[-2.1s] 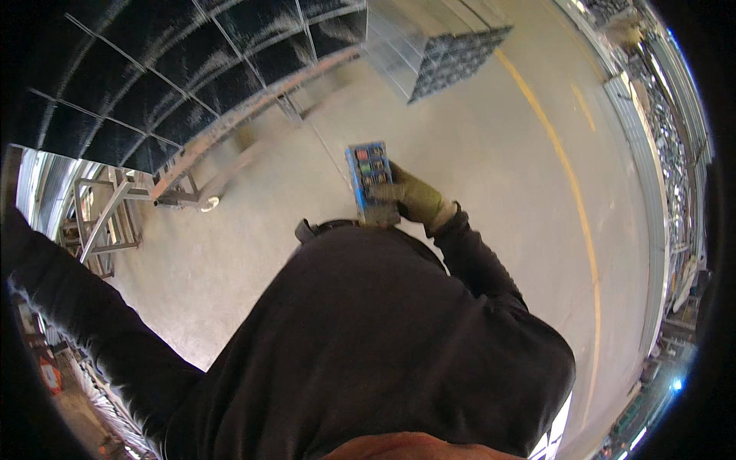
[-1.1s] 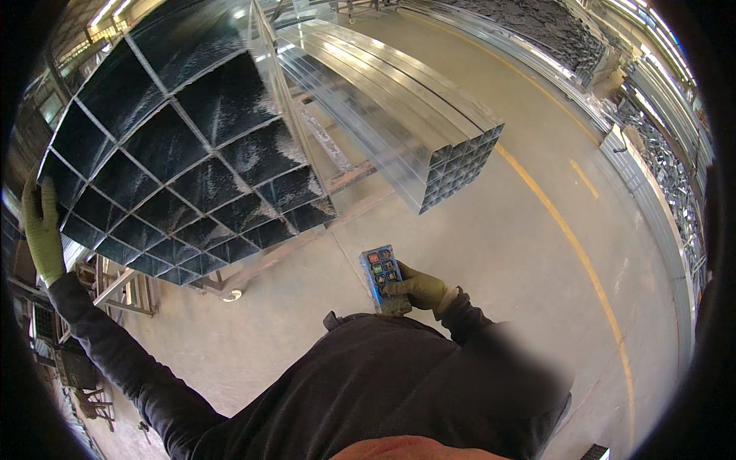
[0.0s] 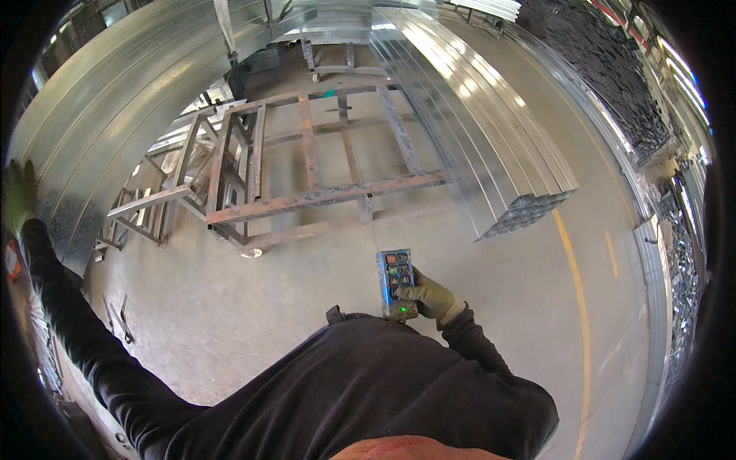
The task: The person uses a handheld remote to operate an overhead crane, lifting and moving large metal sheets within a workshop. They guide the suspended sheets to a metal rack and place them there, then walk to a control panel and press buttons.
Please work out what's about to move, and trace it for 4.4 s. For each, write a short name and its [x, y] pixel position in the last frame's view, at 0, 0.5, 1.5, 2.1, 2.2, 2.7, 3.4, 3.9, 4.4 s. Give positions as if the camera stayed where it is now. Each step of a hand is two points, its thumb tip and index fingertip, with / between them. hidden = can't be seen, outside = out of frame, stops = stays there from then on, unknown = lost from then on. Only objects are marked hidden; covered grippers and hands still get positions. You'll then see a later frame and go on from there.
blue crane remote control: [397, 283] [340, 255] [304, 149] [350, 150] [364, 156] [396, 170] [461, 218] [478, 228] [464, 227]
bundle of galvanized square tubes: [130, 106] [103, 119] [142, 61] [204, 36] [213, 34] [329, 25] [381, 48] [375, 62] [288, 68]
right hand: [400, 292]/[390, 267] [338, 259]/[337, 243] [306, 141]/[305, 145] [357, 141]/[353, 148] [370, 148]/[366, 155] [406, 165]/[398, 170] [471, 217]/[462, 212] [489, 221]/[476, 217] [469, 218]/[456, 218]

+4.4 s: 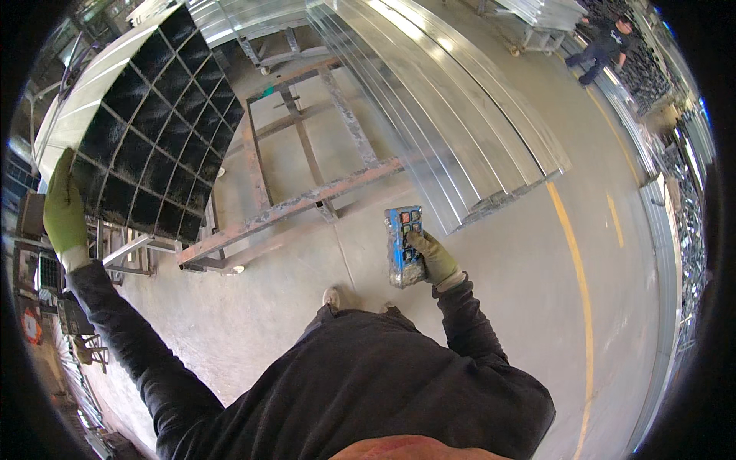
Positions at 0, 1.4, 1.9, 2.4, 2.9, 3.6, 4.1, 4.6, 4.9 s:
blue crane remote control: [405, 245] [260, 182] [257, 190] [255, 186] [247, 171] [258, 139] [262, 139] [283, 136] [304, 143]
bundle of galvanized square tubes: [144, 121] [96, 185] [87, 189] [89, 180] [97, 173] [116, 158] [114, 152] [114, 140] [135, 138]
left hand: [67, 175]/[66, 149] [50, 219]/[40, 234] [46, 249]/[34, 256] [46, 252]/[40, 264] [44, 257]/[38, 263] [48, 224]/[43, 232] [64, 217]/[54, 228] [74, 203]/[63, 216] [96, 201]/[80, 218]
right hand: [410, 234]/[396, 232] [283, 164]/[272, 168] [266, 186]/[266, 181] [264, 181]/[265, 178] [257, 162]/[255, 165] [266, 133]/[267, 138] [276, 126]/[270, 133] [298, 120]/[288, 129] [319, 128]/[309, 136]

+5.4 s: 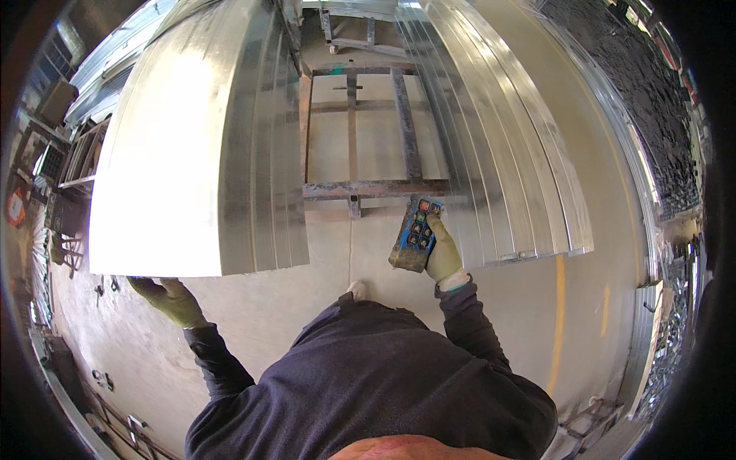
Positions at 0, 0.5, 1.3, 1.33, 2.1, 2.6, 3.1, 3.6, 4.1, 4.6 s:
blue crane remote control: [416, 232] [478, 133] [523, 145] [524, 144] [523, 134] [523, 128] stops
bundle of galvanized square tubes: [207, 144] [225, 158] [223, 187] [219, 189] [226, 184] [219, 189] [216, 204] [215, 193] [217, 194] [210, 198]
purple ratchet tensioner: [255, 42] [255, 42] [255, 42] [255, 42] [257, 50] [259, 62] [352, 184] [389, 271] [408, 318] [394, 249]
gray webbing strap: [287, 34] [287, 34] [287, 34] [287, 34] [236, 60] [243, 77] [242, 163] [230, 201] [212, 221] [186, 188]
left hand: [158, 268]/[125, 265] [192, 296]/[156, 291] [202, 335]/[196, 326] [202, 339]/[195, 331] [214, 344]/[208, 338] [202, 329]/[200, 322] [191, 300]/[195, 291] [183, 276]/[172, 272] [161, 284]/[162, 269] [185, 289]/[172, 276]
right hand: [432, 216]/[417, 214] [481, 119]/[476, 125] [514, 134]/[524, 138] [514, 134]/[524, 139] [259, 57]/[256, 47] [264, 84]/[268, 78] [359, 203]/[365, 203] [451, 363]/[457, 358] [411, 333]/[409, 329] [234, 206]/[243, 171]

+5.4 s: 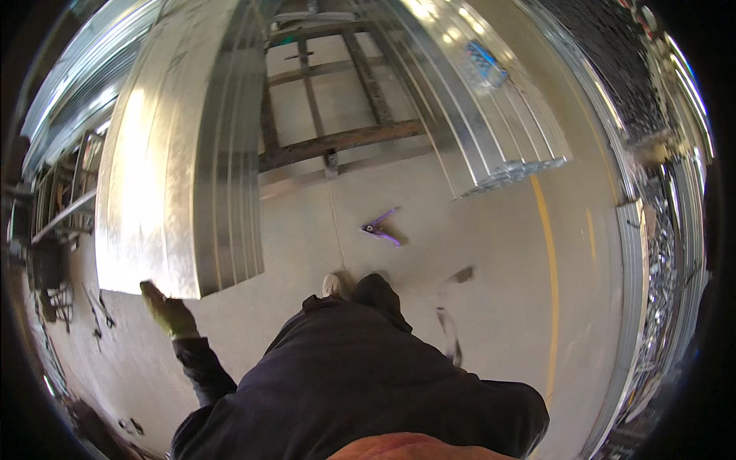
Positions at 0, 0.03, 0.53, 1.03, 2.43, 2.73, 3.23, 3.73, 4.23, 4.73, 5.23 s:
blue crane remote control: [485, 63] [485, 63] [477, 60] [476, 64] [470, 63] [467, 61] [467, 61] [465, 59] [469, 60] [465, 58] [462, 58]
bundle of galvanized square tubes: [184, 144] [185, 141] [190, 134] [183, 158] [197, 103] [209, 94] [239, 96] [263, 98] [299, 85] [326, 87] [334, 89]
left hand: [160, 292]/[143, 282] [162, 293]/[141, 282] [140, 309]/[133, 303] [155, 334]/[147, 316] [183, 285]/[176, 277] [210, 266]/[202, 260] [253, 264]/[245, 257] [289, 257]/[274, 253] [316, 249]/[300, 240] [330, 238]/[313, 231] [341, 234]/[323, 226]
right hand: [441, 362]/[445, 363] [437, 360]/[441, 362] [476, 70]/[485, 58] [477, 72]/[486, 51] [473, 55]/[480, 52] [473, 53]/[480, 51] [471, 53]/[477, 50] [468, 52]/[475, 49] [472, 51]/[477, 49] [471, 51]/[475, 52] [468, 49]/[468, 51]

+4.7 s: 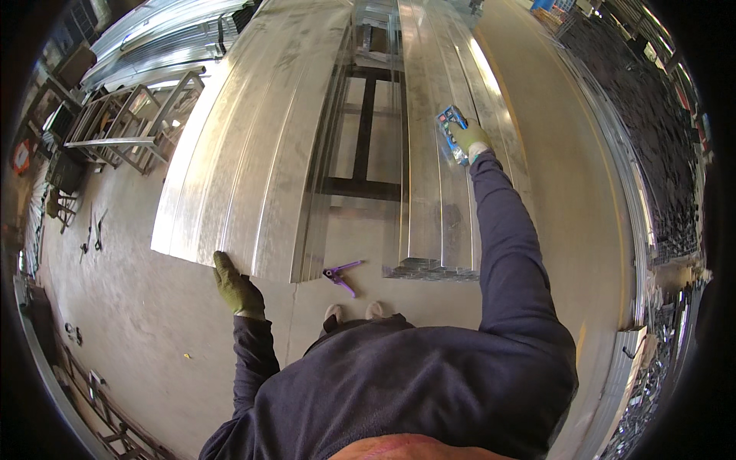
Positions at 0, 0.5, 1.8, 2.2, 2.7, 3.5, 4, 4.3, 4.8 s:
blue crane remote control: [453, 133] [453, 132] [457, 129] [452, 134] [452, 138] [440, 134] [368, 151] [361, 150] [375, 149]
bundle of galvanized square tubes: [265, 138] [270, 141] [284, 143] [278, 147] [285, 151] [299, 156] [300, 155] [298, 155] [289, 153]
left hand: [217, 257]/[219, 248] [224, 258]/[227, 248] [238, 262]/[246, 254] [241, 267]/[246, 259] [244, 270]/[246, 262] [264, 271]/[266, 264] [276, 273]/[269, 264] [261, 274]/[264, 265] [301, 279]/[308, 284]
right hand: [451, 125]/[462, 128] [452, 122]/[457, 125] [460, 120]/[457, 122] [465, 118]/[453, 120] [464, 121]/[451, 124] [450, 113]/[434, 122] [370, 124]/[361, 141] [366, 123]/[356, 140] [375, 121]/[366, 129]

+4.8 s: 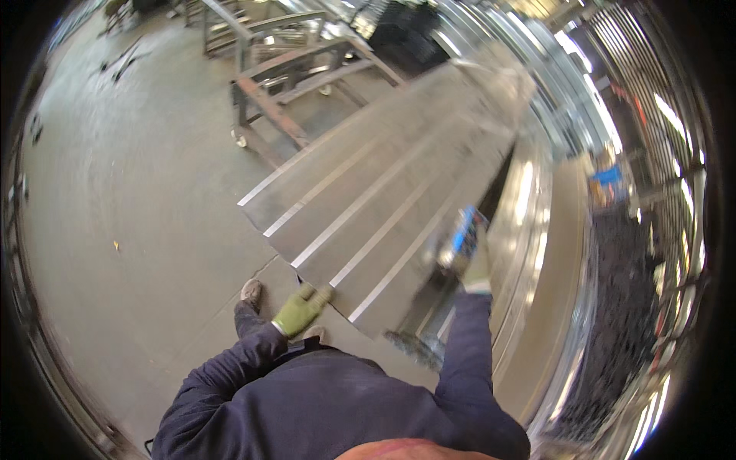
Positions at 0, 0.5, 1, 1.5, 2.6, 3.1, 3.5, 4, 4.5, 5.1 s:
blue crane remote control: [461, 239] [479, 246] [460, 235] [453, 200] [443, 199] [455, 226] [474, 239] [480, 250] [479, 264] [479, 262]
bundle of galvanized square tubes: [397, 184] [383, 176] [394, 177] [398, 156] [393, 169] [379, 163] [319, 120] [341, 124] [358, 135] [375, 143]
left hand: [328, 295]/[324, 300] [335, 310]/[337, 325] [301, 308]/[311, 303] [278, 255]/[291, 250] [277, 255]/[288, 242] [266, 258]/[272, 264] [272, 161]/[277, 137] [277, 171]/[286, 146] [265, 183]/[273, 161] [267, 191]/[273, 169]
right hand: [481, 223]/[464, 218] [496, 228]/[486, 230] [479, 219]/[464, 218] [477, 198]/[461, 194] [467, 192]/[453, 197] [476, 215]/[464, 213] [495, 224]/[486, 220] [507, 238]/[500, 232] [506, 259]/[502, 245] [505, 263]/[500, 246]

